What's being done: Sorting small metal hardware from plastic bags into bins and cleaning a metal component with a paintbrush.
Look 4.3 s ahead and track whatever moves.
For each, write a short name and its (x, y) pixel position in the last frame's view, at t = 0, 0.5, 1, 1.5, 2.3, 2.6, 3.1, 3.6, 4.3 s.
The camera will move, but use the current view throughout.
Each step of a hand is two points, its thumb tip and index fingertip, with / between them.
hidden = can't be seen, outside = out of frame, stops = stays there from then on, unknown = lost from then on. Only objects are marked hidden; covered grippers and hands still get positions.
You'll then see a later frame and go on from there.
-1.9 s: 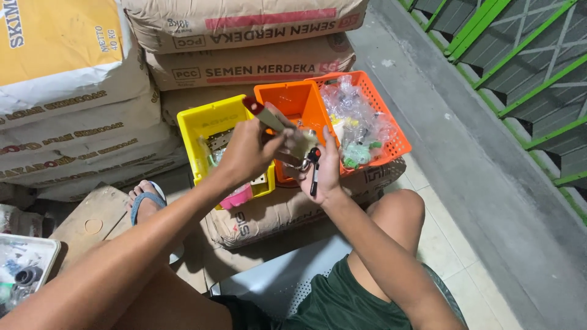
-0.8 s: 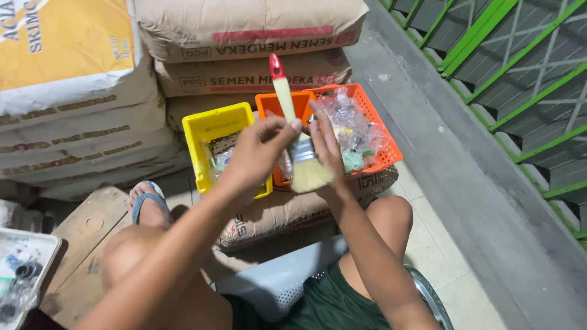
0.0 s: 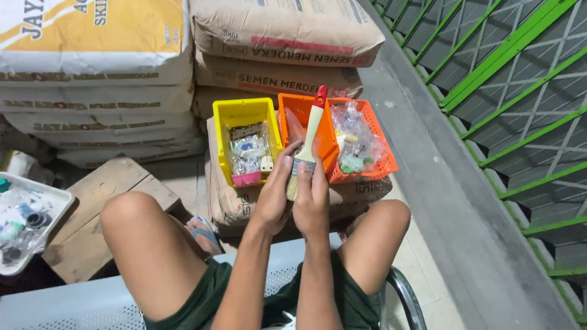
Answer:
paintbrush with red-tipped handle: (309, 145) (327, 158) (332, 205) (316, 226) (333, 232) (343, 229) (333, 229) (332, 230) (335, 244)
metal faucet with black lever: (289, 175) (284, 185) (279, 203) (270, 196) (282, 198) (282, 199) (277, 201) (275, 203) (273, 194)
left hand: (293, 156)/(307, 139) (275, 179)/(288, 176) (268, 178)/(288, 175) (258, 178)/(284, 172) (270, 181)/(292, 175) (269, 180)/(289, 176) (265, 181)/(285, 175) (261, 183)/(282, 174) (262, 187)/(284, 171)
right hand: (294, 169)/(298, 154) (308, 181)/(306, 175) (313, 198)/(309, 182) (298, 221)/(291, 204) (310, 224)/(305, 212) (315, 224)/(310, 212) (310, 224)/(303, 214) (306, 224)/(299, 213) (307, 238)/(299, 230)

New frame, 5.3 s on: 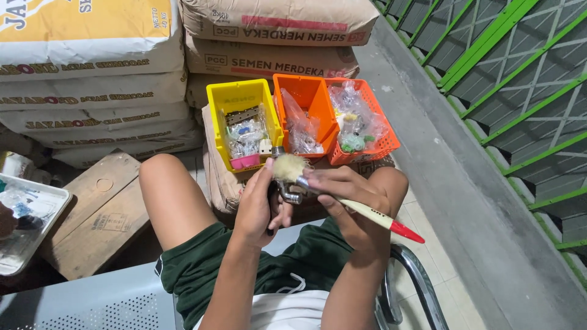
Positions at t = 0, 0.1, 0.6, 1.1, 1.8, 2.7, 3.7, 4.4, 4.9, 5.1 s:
paintbrush with red-tipped handle: (344, 199) (350, 198) (348, 179) (337, 184) (351, 167) (345, 176) (351, 176) (351, 173) (341, 169) (340, 168)
metal faucet with black lever: (283, 183) (280, 180) (274, 165) (266, 166) (277, 157) (272, 173) (272, 173) (276, 167) (275, 158) (276, 161)
left hand: (267, 164)/(292, 169) (268, 165)/(290, 165) (259, 159)/(278, 144) (248, 157)/(265, 143) (268, 158)/(281, 141) (261, 162)/(287, 166) (265, 162)/(283, 161) (263, 169)/(269, 157) (277, 164)/(278, 155) (282, 167)/(280, 159)
right hand: (318, 192)/(311, 183) (323, 192)/(313, 183) (332, 172)/(323, 158) (311, 180)/(303, 168) (333, 164)/(334, 147) (334, 176)/(326, 163) (336, 173)/(329, 162) (340, 169)/(332, 156) (326, 166)/(323, 157) (325, 165)/(321, 155)

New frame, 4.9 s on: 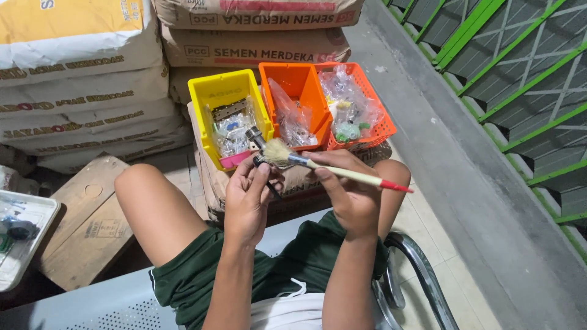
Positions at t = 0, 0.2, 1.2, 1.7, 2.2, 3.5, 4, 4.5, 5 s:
paintbrush with red-tipped handle: (333, 170) (332, 169) (343, 172) (324, 159) (333, 161) (336, 162) (303, 184) (360, 181) (328, 179)
metal faucet with black lever: (263, 159) (265, 161) (272, 171) (265, 158) (263, 160) (292, 164) (267, 172) (259, 174) (265, 180)
left hand: (266, 165)/(266, 155) (271, 167)/(269, 158) (262, 173)/(274, 160) (264, 166)/(262, 154) (271, 167)/(259, 154) (232, 165)/(266, 148) (242, 171)/(245, 139) (244, 172)/(262, 144) (252, 176)/(269, 150)
right hand: (317, 168)/(313, 157) (316, 167)/(310, 156) (327, 168)/(319, 158) (316, 159)/(307, 150) (323, 158)/(319, 143) (307, 152)/(303, 153) (263, 183)/(259, 165) (393, 167)/(330, 162) (309, 165)/(295, 149)

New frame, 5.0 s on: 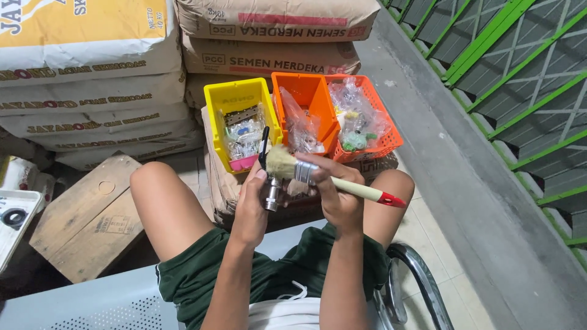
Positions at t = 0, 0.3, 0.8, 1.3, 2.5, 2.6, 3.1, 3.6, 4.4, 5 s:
paintbrush with red-tipped handle: (333, 182) (329, 182) (330, 175) (341, 171) (333, 168) (331, 172) (337, 170) (330, 172) stops
left hand: (260, 176)/(278, 153) (262, 172)/(275, 153) (259, 170)/(281, 154) (264, 172)/(287, 155) (262, 169)/(277, 148) (263, 171)/(278, 149) (266, 173)/(280, 152) (261, 174)/(273, 151) (261, 174)/(270, 150) (255, 172)/(264, 145)
right hand: (316, 166)/(303, 152) (307, 172)/(295, 156) (312, 170)/(305, 153) (333, 158)/(316, 147) (319, 161)/(302, 149) (319, 162)/(302, 154) (329, 160)/(312, 155) (315, 163)/(301, 151) (321, 165)/(301, 161) (312, 164)/(302, 152)

